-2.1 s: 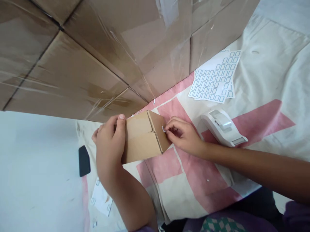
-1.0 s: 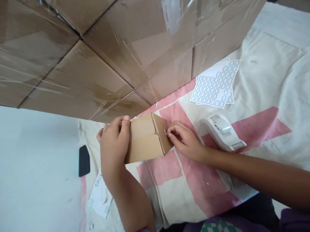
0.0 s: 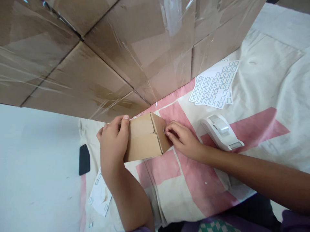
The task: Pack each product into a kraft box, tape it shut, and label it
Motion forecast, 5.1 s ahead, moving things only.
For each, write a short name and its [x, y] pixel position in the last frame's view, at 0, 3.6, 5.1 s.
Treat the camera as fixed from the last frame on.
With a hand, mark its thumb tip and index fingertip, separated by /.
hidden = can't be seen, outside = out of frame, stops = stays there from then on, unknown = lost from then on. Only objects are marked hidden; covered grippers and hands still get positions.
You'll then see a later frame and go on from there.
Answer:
right hand: [169, 132]/[168, 136] [56, 105]/[55, 94] [67, 94]/[62, 84]

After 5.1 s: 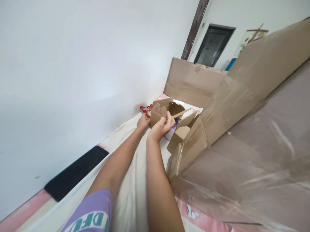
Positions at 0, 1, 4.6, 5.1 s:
red snack packet: [146, 110] hidden outside outside
right hand: [164, 119]/[168, 110] [158, 115]/[158, 114] unknown

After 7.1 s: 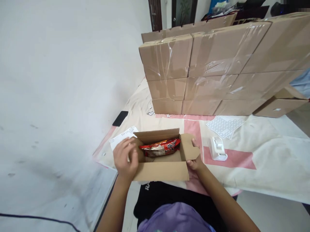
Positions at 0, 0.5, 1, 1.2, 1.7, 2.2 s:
kraft box with tabbed flaps: [162, 155] [161, 151] [163, 147] [164, 146] [177, 142] [177, 142]
left hand: [137, 149]/[138, 143] [132, 152]/[147, 146] [139, 161]/[139, 146] [137, 160]/[143, 148] [155, 146]/[149, 128] [160, 143]/[165, 138]
right hand: [185, 162]/[192, 141] [185, 158]/[188, 137] [187, 161]/[180, 143] [189, 161]/[181, 146] [200, 148]/[205, 127] [201, 148]/[193, 136]

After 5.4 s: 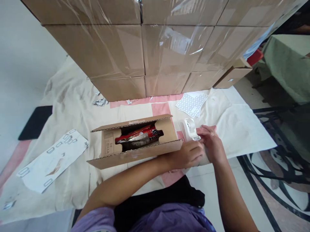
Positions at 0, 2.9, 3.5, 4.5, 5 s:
left hand: [201, 156]/[202, 157] [199, 138]/[189, 118] [198, 137]/[190, 117] [197, 136]/[189, 117] [197, 135]/[189, 118]
right hand: [209, 132]/[198, 132] [196, 139]/[200, 151] stops

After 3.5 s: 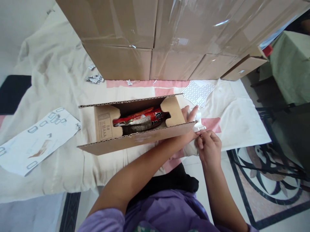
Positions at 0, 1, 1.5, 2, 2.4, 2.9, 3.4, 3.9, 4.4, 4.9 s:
left hand: [203, 128]/[197, 106] [202, 127]/[197, 106] [201, 126]/[197, 107] [201, 127]/[196, 107] [202, 126]/[198, 107] [202, 129]/[200, 110] [201, 135]/[203, 136] [206, 135]/[204, 135] [200, 136]/[200, 136] [203, 140]/[201, 140]
right hand: [201, 129]/[204, 141] [200, 130]/[204, 141] [200, 130]/[204, 141] [202, 132]/[204, 143] [205, 136]/[203, 140] [205, 141]/[204, 140] [195, 145]/[198, 142] [195, 144]/[199, 142] [196, 144]/[196, 140] [197, 143]/[199, 137]

